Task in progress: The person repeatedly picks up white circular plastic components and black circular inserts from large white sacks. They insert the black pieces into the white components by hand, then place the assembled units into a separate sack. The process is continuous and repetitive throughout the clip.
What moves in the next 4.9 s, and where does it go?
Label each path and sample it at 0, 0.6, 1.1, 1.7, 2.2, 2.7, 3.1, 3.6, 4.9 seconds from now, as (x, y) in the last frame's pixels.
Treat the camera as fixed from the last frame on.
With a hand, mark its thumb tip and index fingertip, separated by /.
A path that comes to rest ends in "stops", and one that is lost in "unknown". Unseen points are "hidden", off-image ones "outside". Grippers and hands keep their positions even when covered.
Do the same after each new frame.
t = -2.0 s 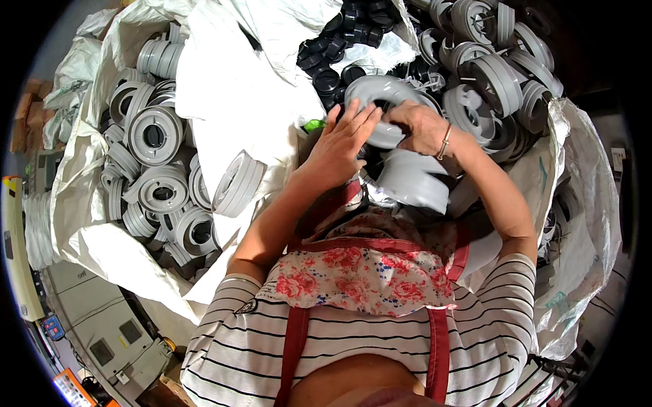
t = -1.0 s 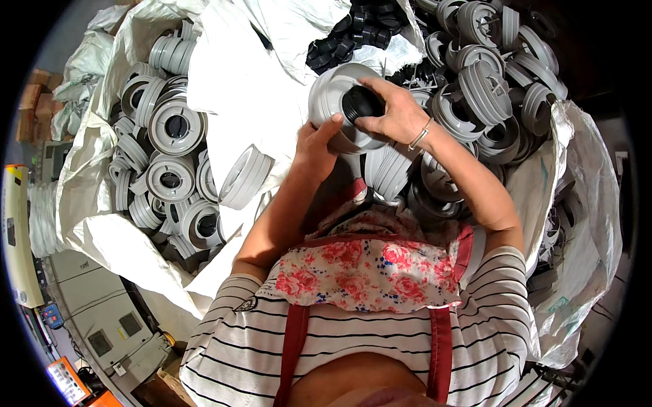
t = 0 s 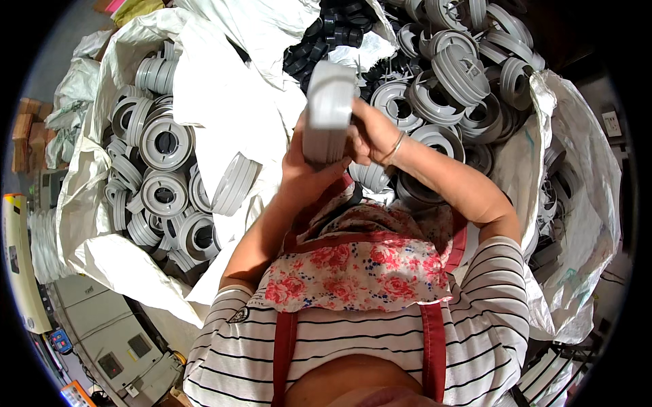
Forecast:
grey plastic ring: (330, 112) (128, 171) stops
grey plastic ring: (454, 76) (384, 54) (324, 83) (346, 86) (342, 89) (359, 98) (349, 100) (341, 100) (277, 58)
grey plastic ring: (469, 70) (406, 46) (351, 80) (372, 85) (368, 88) (383, 98) (375, 102) (364, 91) (444, 79)
left hand: (340, 153)/(315, 115) (336, 98)/(334, 92) (310, 76)/(331, 80) (357, 100)/(353, 94) (340, 85)/(346, 87) (360, 101)/(357, 97) (353, 101)/(350, 97) (352, 106)/(348, 96) (293, 70)/(284, 65)
right hand: (347, 99)/(341, 131) (391, 82)/(410, 60) (338, 100)/(353, 103) (373, 65)/(376, 87) (365, 86)/(370, 101) (388, 76)/(379, 91) (390, 76)/(379, 95) (377, 83)/(382, 103) (375, 61)/(380, 56)

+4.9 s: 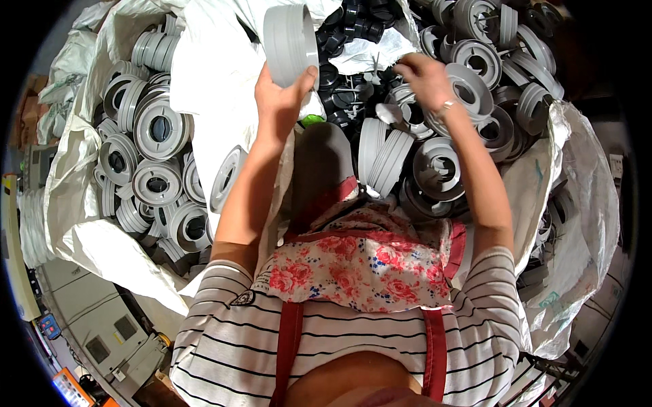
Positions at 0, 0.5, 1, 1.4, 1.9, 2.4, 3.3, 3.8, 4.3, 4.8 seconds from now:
grey plastic ring: (290, 47) (291, 81) (346, 104) (356, 130) (264, 70) (110, 163) stops
grey plastic ring: (467, 92) (467, 92) (467, 92) (467, 92) (467, 92) (339, 96) (341, 92) (363, 127) (321, 98) (140, 227)
grey plastic ring: (450, 108) (450, 108) (450, 108) (450, 108) (450, 108) (450, 108) (450, 108) (450, 108) (450, 108) (367, 86)
black round cap: hidden (335, 66) (375, 115) (382, 146) (295, 84) hidden hidden hidden hidden hidden
black round cap: hidden hidden hidden hidden hidden hidden (352, 94) (363, 119) (326, 93) (243, 143)
left hand: (312, 66)/(301, 58) (311, 87)/(296, 77) (356, 124)/(357, 114) (360, 132)/(365, 133) (286, 119)/(266, 104) (319, 89)/(330, 90) (331, 101)/(337, 93) (356, 133)/(361, 125) (332, 150)/(306, 119) (364, 93)/(361, 87)
right hand: (399, 65)/(404, 60) (342, 64)/(348, 65) (374, 135)/(372, 88) (395, 161)/(368, 141) (382, 130)/(393, 117) (359, 114)/(358, 89) (358, 109)/(359, 82) (379, 150)/(370, 108) (375, 121)/(371, 141) (392, 120)/(395, 114)

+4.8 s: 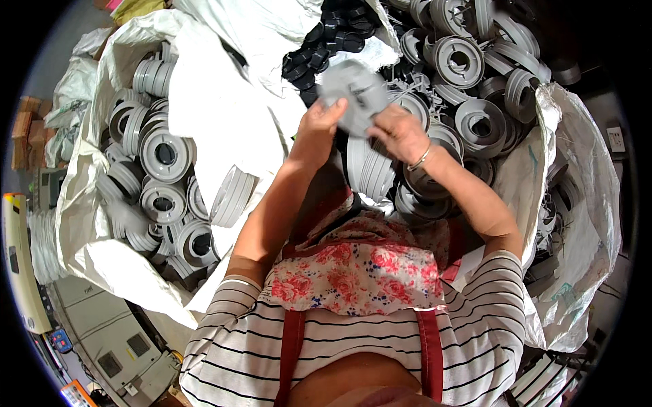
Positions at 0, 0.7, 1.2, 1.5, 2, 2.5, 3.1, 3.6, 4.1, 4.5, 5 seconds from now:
grey plastic ring: (352, 97) (302, 92) (348, 115) (346, 131) (347, 131) (350, 140) (291, 99) (198, 173) stops
grey plastic ring: (458, 61) (458, 61) (458, 61) (458, 61) (458, 61) (458, 61) (458, 61) (328, 84) (291, 101) (341, 117) (351, 145)
black round cap: (243, 160) (152, 245) stops
black round cap: hidden hidden (365, 110) (360, 128) (363, 131) (361, 144) (308, 108) (198, 176) stops
black round cap: hidden hidden hidden hidden hidden hidden hidden hidden hidden (358, 106) (360, 147)
left hand: (343, 103)/(342, 98) (321, 111)/(313, 103) (328, 115)/(339, 107) (330, 139)/(338, 135) (347, 158)/(346, 145) (340, 159)/(341, 156) (305, 143)/(276, 123) (303, 100)/(299, 98) (299, 111)/(295, 105) (328, 121)/(336, 113) (331, 146)/(342, 140)
right hand: (377, 127)/(380, 121) (416, 78)/(424, 72) (376, 95)/(381, 93) (357, 154)/(355, 110) (356, 146)/(364, 109) (364, 170)/(347, 131) (351, 123)/(355, 154) (347, 117)/(345, 114) (388, 90)/(395, 74) (360, 126)/(364, 85) (376, 163)/(345, 134)

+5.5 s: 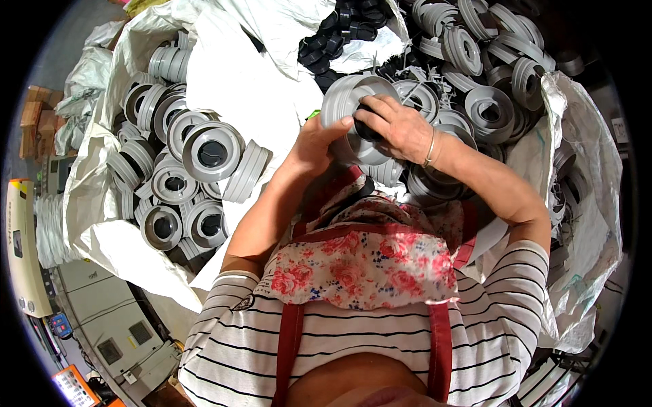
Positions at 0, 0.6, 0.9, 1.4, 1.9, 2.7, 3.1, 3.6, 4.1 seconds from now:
grey plastic ring: (361, 119) (149, 92) (172, 132) stops
grey plastic ring: (385, 172) (385, 172) (385, 172) (379, 119) (342, 98) (355, 129) (338, 113) (143, 119) (148, 139)
grey plastic ring: (364, 128) (364, 128) (364, 128) (364, 128) (364, 128) (364, 128) (364, 128) (358, 137) (316, 101)
black round cap: (370, 122) (162, 85) hidden hidden hidden hidden hidden hidden hidden
black round cap: hidden hidden hidden (441, 65) (366, 93) (363, 131) (347, 112) (150, 118) hidden
left hand: (350, 120)/(357, 115) (299, 88)/(254, 56) (397, 167)/(405, 132) (341, 108)/(358, 109) (349, 115)/(348, 109) (333, 117)/(344, 118) (336, 123)/(338, 117) (266, 80)/(235, 66) (306, 104)/(316, 103)
right hand: (379, 137)/(360, 106) (438, 85)/(446, 85) (428, 88)/(437, 89) (447, 65)/(442, 68) (369, 90)/(364, 91) (379, 145)/(352, 112) (348, 121)/(360, 115) (348, 144)/(362, 103) (345, 59)/(343, 50)

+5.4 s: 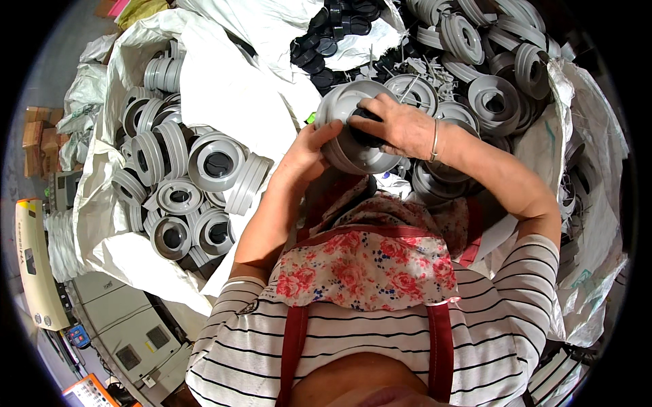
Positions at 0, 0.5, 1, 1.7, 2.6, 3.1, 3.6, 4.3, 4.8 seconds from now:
grey plastic ring: (359, 127) (348, 116) (345, 117) (330, 108) (341, 115) (336, 107) (161, 65) hidden hidden
grey plastic ring: (411, 99) (411, 99) (411, 99) (411, 99) (411, 99) (411, 99) (411, 99) (343, 100) (355, 103)
black round cap: (367, 127) (360, 118) (361, 119) (350, 113) (358, 118) (357, 112) (160, 65) hidden hidden
black round cap: hidden hidden hidden hidden hidden hidden hidden (407, 51) (363, 97)
left hand: (337, 121)/(349, 123) (347, 130)/(347, 116) (343, 133)/(346, 120) (342, 133)/(338, 120) (332, 126)/(340, 114) (348, 142)/(339, 123) (335, 119)/(321, 87) (333, 90)/(336, 86) (338, 104)/(343, 97)
right hand: (388, 141)/(351, 117) (357, 114)/(372, 127) (365, 143)/(371, 111) (350, 112)/(365, 135) (372, 138)/(348, 96) (350, 103)/(357, 119) (425, 95)/(435, 97) (405, 60)/(410, 57) (367, 114)/(364, 82)

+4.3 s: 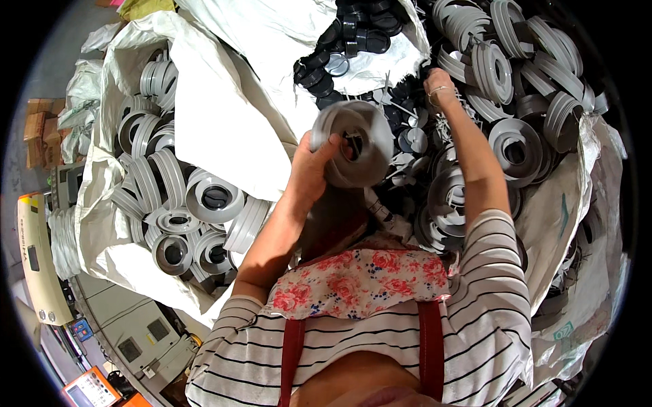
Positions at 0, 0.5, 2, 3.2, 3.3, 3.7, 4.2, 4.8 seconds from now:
grey plastic ring: (215, 196) (215, 196) (185, 164) hidden hidden hidden hidden hidden
grey plastic ring: (351, 143) (361, 162) hidden hidden hidden hidden hidden hidden
grey plastic ring: hidden hidden hidden (455, 196) (451, 196) (449, 123) (350, 129) (344, 151)
black round cap: (215, 197) (215, 197) (181, 162) hidden hidden hidden hidden hidden
black round cap: (428, 71) (374, 152) hidden hidden hidden hidden hidden hidden
grey plastic ring: (247, 224) (247, 224) (192, 252) hidden hidden hidden hidden hidden
large white woven sack: (200, 193) (200, 193) (168, 213) (193, 223) stops
left hand: (340, 139)/(345, 130) (345, 161)/(351, 147) (164, 152)/(160, 144) (232, 93)/(233, 86) (204, 96)/(208, 89) (292, 188)/(288, 162) (361, 149)/(350, 108) (343, 152)/(347, 143)
right hand: (425, 81)/(430, 78) (375, 172)/(376, 134) (221, 171)/(226, 154) (405, 199)/(413, 182) (448, 187)/(462, 174) (479, 136)/(478, 136) (405, 114)/(399, 120) (390, 139)/(401, 123)

